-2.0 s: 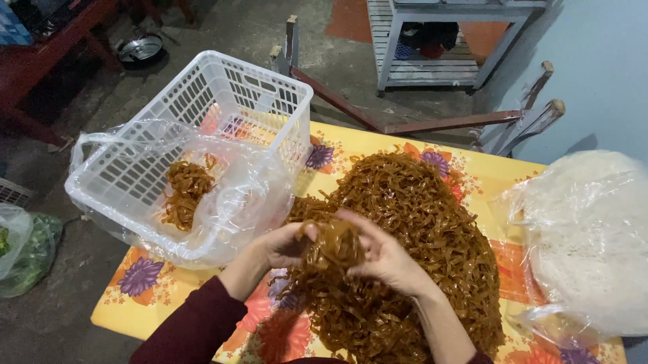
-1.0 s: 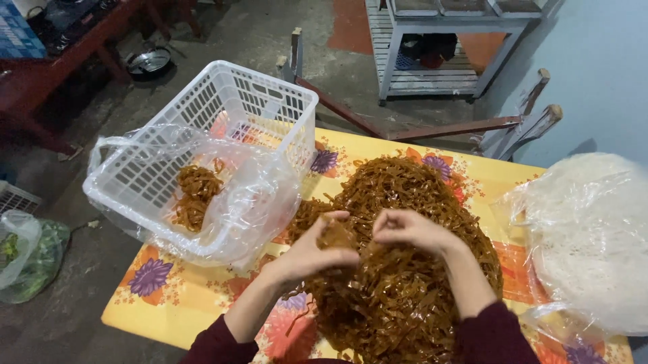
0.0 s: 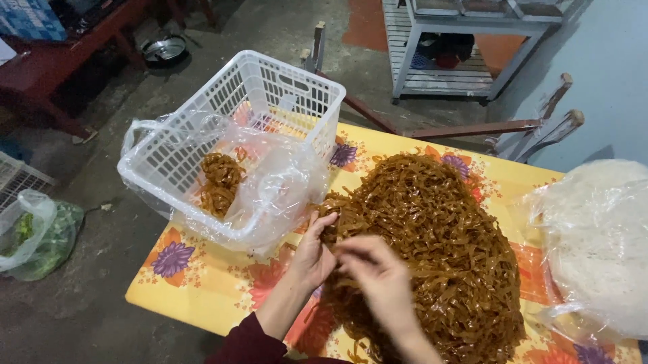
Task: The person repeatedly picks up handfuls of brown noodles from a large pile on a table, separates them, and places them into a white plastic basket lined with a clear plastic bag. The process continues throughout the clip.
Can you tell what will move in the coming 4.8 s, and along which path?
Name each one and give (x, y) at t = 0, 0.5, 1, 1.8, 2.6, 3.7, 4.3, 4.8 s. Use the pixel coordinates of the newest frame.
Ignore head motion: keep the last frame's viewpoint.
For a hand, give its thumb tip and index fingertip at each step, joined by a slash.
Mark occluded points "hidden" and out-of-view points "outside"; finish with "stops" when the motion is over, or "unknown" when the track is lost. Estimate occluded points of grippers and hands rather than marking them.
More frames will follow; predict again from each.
bundle of brown noodles: (336, 231) (347, 234) (331, 219) (254, 174) (198, 171) hidden hidden hidden
bundle of brown noodles: hidden hidden hidden hidden hidden (399, 224) outside (420, 190)
left hand: (333, 216)/(318, 214) (348, 272)/(345, 230) (330, 236)/(326, 204) (265, 185)/(266, 156) (207, 176)/(213, 157) (383, 248)/(385, 180) outside (410, 181)/(420, 168)
right hand: (346, 256)/(341, 240) (353, 188)/(349, 179) (341, 264)/(337, 251) (267, 213)/(268, 203) (411, 243)/(409, 230) (414, 230)/(411, 227) outside (436, 195)/(451, 161)

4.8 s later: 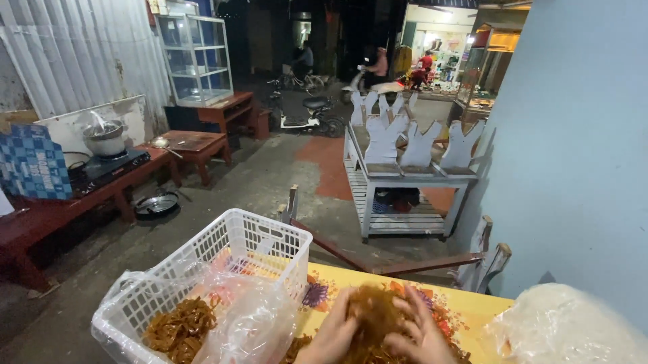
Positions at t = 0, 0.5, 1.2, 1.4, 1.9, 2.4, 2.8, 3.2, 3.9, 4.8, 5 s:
bundle of brown noodles: (375, 315) (315, 300) (356, 316) (362, 321) (332, 347) outside (311, 361) outside (349, 334) (349, 318) (349, 316)
left hand: (365, 307)/(373, 296) (319, 271)/(331, 262) (350, 290)/(357, 293) (362, 306)/(373, 300) (320, 345)/(326, 324) outside/(337, 363) (316, 359)/(317, 356) outside (351, 337)/(345, 324) (362, 335)/(331, 300) (356, 331)/(336, 304)

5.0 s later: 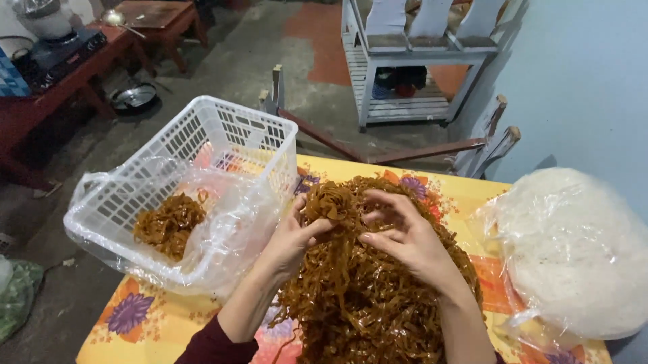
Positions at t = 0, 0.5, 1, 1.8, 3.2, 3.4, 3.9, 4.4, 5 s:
bundle of brown noodles: (332, 214) (340, 259) (316, 252) (331, 245) (325, 235) (306, 224) (327, 271) (318, 250) (337, 267)
left hand: (339, 229)/(319, 201) (333, 266)/(335, 251) (319, 245)/(313, 235) (321, 250)/(314, 240) (326, 263)/(319, 219) (318, 242)/(304, 211) (321, 278)/(322, 253) (320, 268)/(308, 254) (321, 276)/(329, 253)
right hand: (356, 245)/(361, 202) (336, 228)/(334, 237) (353, 276)/(359, 272) (326, 267)/(342, 222) (334, 198)/(325, 201) (326, 242)/(320, 226) (352, 270)/(342, 270) (327, 278)/(316, 256) (333, 282)/(340, 251)

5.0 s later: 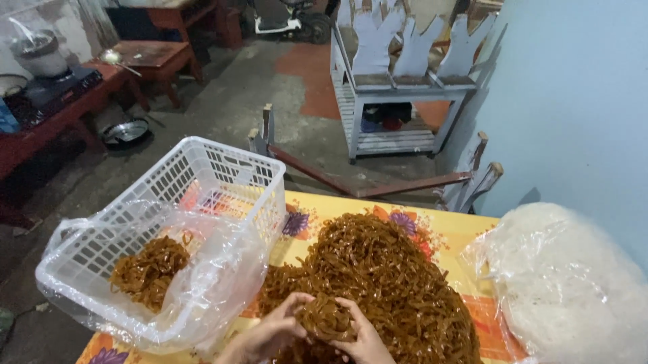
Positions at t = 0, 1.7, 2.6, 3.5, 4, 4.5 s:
bundle of brown noodles: (325, 318) (132, 235) (158, 254) hidden hidden hidden
bundle of brown noodles: hidden hidden (391, 211) (325, 273) (307, 103) (329, 158)
left hand: (308, 331)/(317, 303) (147, 250)/(139, 226) (176, 252)/(174, 248) (314, 256)/(352, 231) (298, 47)/(329, 37) (301, 96)/(339, 113)
right hand: (321, 337)/(329, 300) (350, 334)/(343, 318) (428, 203)/(401, 176) (363, 320)/(359, 248) (262, 293)/(260, 251) (367, 356)/(363, 316)

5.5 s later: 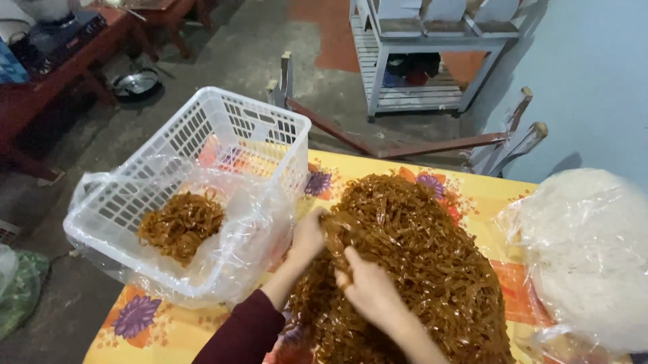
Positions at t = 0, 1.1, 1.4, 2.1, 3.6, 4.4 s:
bundle of brown noodles: (336, 241) (318, 279) (322, 282) (346, 248) (333, 274) (313, 231)
left hand: (334, 228)/(334, 228) (336, 289)/(347, 259) (333, 288)/(348, 243) (349, 253)/(349, 236) (324, 290)/(332, 269) (303, 236)/(322, 205)
right hand: (343, 276)/(339, 275) (335, 290)/(339, 267) (331, 295)/(324, 271) (349, 267)/(353, 246) (353, 228)/(343, 221) (374, 252)/(370, 247)

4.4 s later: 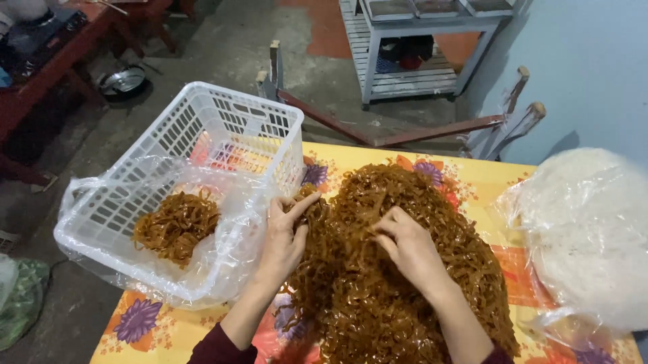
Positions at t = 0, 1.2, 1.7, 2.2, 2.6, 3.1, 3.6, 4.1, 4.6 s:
bundle of brown noodles: (312, 224) (317, 216) (325, 243) (310, 230) (322, 252) (292, 249) (327, 265) (322, 264) (353, 304)
left hand: (302, 231)/(320, 199) (341, 226)/(317, 188) (325, 260)/(311, 204) (319, 242)/(302, 206) (303, 256)/(315, 220) (308, 260)/(290, 249) (312, 257)/(316, 252) (334, 272)/(329, 237) (350, 359)/(349, 272)
right hand: (375, 242)/(371, 238) (325, 234)/(321, 242) (346, 232)/(341, 251) (330, 244)/(328, 228) (342, 270)/(339, 278) (306, 264)/(299, 253) (332, 281)/(332, 233) (325, 296)/(328, 247) (359, 282)/(351, 277)

